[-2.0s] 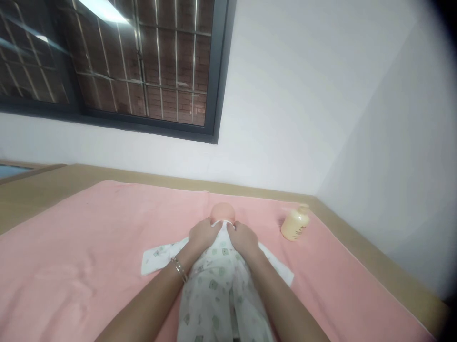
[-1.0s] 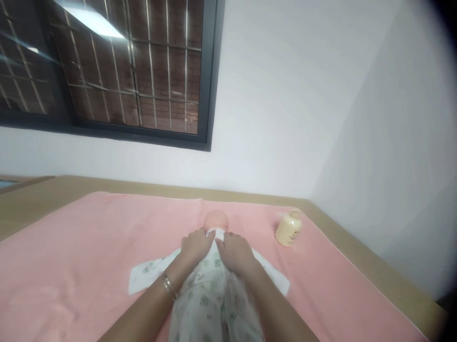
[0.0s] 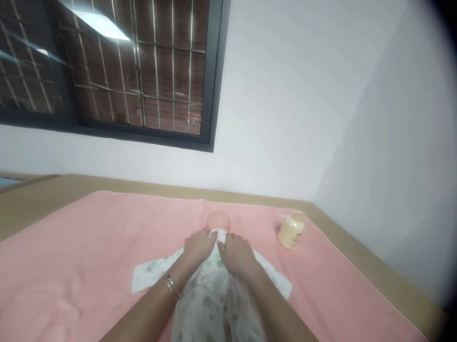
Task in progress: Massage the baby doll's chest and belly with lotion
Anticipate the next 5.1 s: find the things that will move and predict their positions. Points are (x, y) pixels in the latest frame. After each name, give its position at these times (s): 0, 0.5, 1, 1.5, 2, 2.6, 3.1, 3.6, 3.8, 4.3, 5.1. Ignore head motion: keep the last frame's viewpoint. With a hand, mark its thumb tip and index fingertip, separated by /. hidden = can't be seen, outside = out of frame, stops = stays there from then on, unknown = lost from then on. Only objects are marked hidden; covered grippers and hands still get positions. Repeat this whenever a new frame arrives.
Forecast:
left hand: (215, 231)/(210, 240) (215, 231)/(211, 240) (215, 231)/(211, 239) (215, 231)/(211, 240) (215, 231)/(211, 241) (222, 228)/(219, 239) (211, 232)/(208, 241) (211, 250)/(209, 245) (214, 233)/(210, 241) (216, 237)/(213, 243) (218, 232)/(213, 241)
right hand: (221, 241)/(226, 241) (221, 241)/(226, 241) (221, 241)/(226, 241) (221, 241)/(226, 241) (221, 241)/(226, 241) (211, 254)/(201, 240) (226, 257)/(226, 246) (227, 245)/(228, 247) (225, 249)/(226, 250) (226, 245)/(227, 247) (225, 240)/(228, 245)

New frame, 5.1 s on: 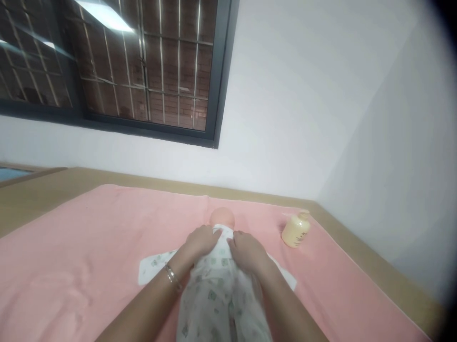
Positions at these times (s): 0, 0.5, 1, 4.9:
right hand: (230, 236)/(233, 242) (228, 230)/(234, 236) (228, 228)/(233, 234) (210, 252)/(206, 233)

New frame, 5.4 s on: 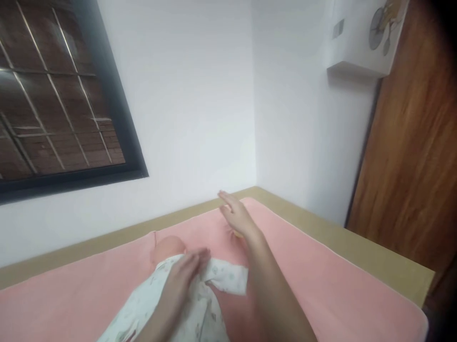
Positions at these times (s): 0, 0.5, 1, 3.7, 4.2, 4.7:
left hand: (199, 257)/(210, 247) (220, 202)/(229, 207) (220, 203)/(230, 209) (55, 311)/(123, 265) (99, 290)/(147, 258) unknown
right hand: (221, 208)/(216, 195) (238, 213)/(235, 198) (240, 212)/(234, 202) outside/(88, 310) outside/(99, 317) outside

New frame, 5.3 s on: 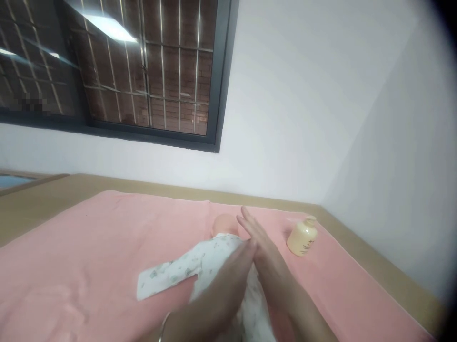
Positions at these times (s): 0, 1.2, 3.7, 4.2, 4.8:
left hand: (250, 245)/(264, 250) (220, 235)/(214, 246) (227, 239)/(220, 246) unknown
right hand: (251, 245)/(242, 216) (237, 251)/(234, 253) (233, 242)/(235, 249) (233, 246)/(235, 251) (234, 235)/(237, 241)

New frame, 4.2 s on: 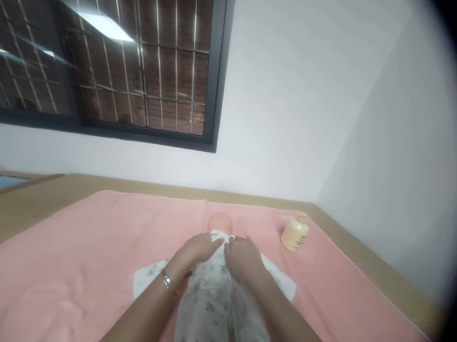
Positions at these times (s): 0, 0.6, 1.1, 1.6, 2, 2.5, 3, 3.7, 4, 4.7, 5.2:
right hand: (227, 243)/(230, 248) (229, 233)/(232, 239) (229, 233)/(232, 239) (229, 235)/(232, 242) (230, 232)/(231, 244) (230, 238)/(230, 243) (229, 241)/(230, 245) (231, 236)/(231, 243) (229, 240)/(230, 245) (227, 244)/(228, 247) (228, 239)/(229, 245)

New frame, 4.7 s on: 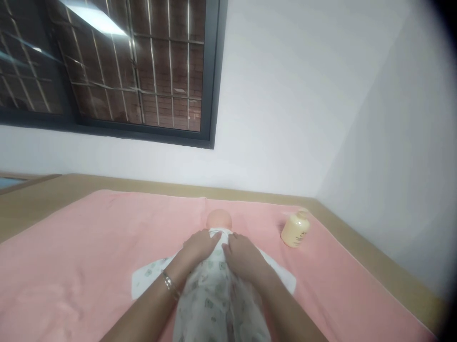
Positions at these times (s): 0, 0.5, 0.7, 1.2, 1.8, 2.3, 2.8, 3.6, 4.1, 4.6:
right hand: (226, 242)/(227, 245) (226, 236)/(228, 243) (224, 235)/(229, 241) (224, 231)/(231, 238) (224, 231)/(232, 236) (230, 229)/(231, 239) (221, 241)/(228, 235) (227, 234)/(230, 241) (223, 245)/(225, 246) (226, 244)/(226, 244)

